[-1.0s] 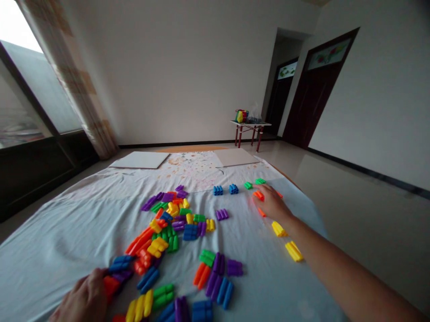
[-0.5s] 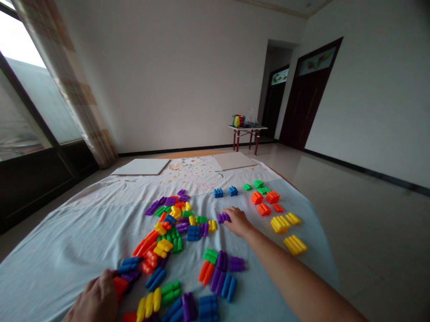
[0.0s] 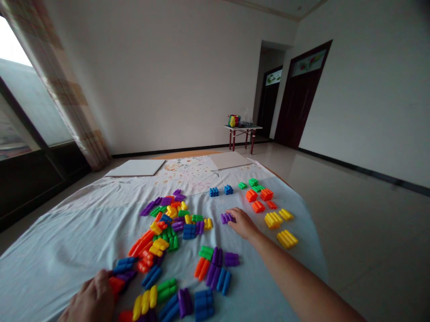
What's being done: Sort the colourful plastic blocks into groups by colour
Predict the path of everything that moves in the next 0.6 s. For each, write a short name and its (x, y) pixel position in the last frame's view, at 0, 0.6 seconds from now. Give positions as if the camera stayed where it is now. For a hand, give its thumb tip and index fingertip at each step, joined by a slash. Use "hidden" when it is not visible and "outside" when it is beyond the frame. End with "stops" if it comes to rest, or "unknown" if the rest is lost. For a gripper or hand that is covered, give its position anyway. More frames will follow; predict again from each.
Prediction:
right hand: (231, 223)/(224, 214) (194, 235)/(196, 218)

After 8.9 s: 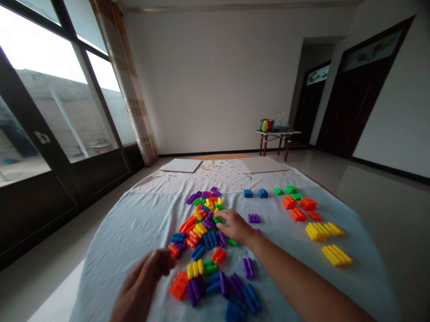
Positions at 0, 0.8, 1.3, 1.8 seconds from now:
purple block: (220, 227) (223, 226) (266, 229) (276, 233)
right hand: (218, 226)/(213, 219) (229, 228)/(222, 222) (266, 221)/(260, 222) (275, 238)/(273, 224)

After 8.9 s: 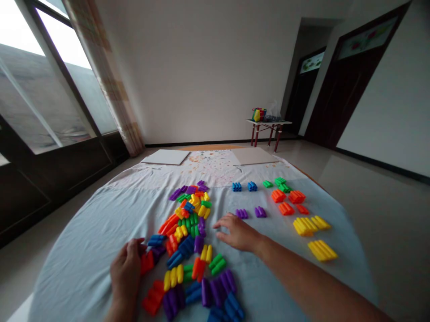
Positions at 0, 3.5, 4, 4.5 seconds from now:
green block: (217, 265) (217, 265) (217, 265) (226, 260)
right hand: (218, 236)/(213, 231) (331, 252)/(316, 236) (329, 242)/(313, 229) (235, 273)/(226, 264)

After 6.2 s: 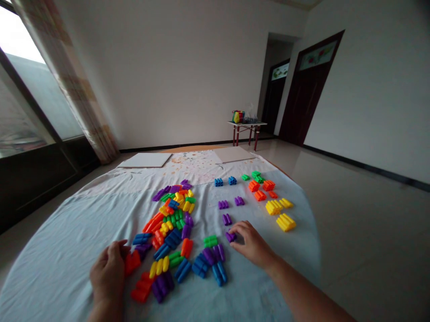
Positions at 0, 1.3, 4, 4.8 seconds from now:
purple block: (231, 236) (232, 218) stops
green block: (211, 241) (211, 241) hidden (262, 177)
right hand: (234, 243)/(230, 235) (225, 238)/(227, 223) unknown

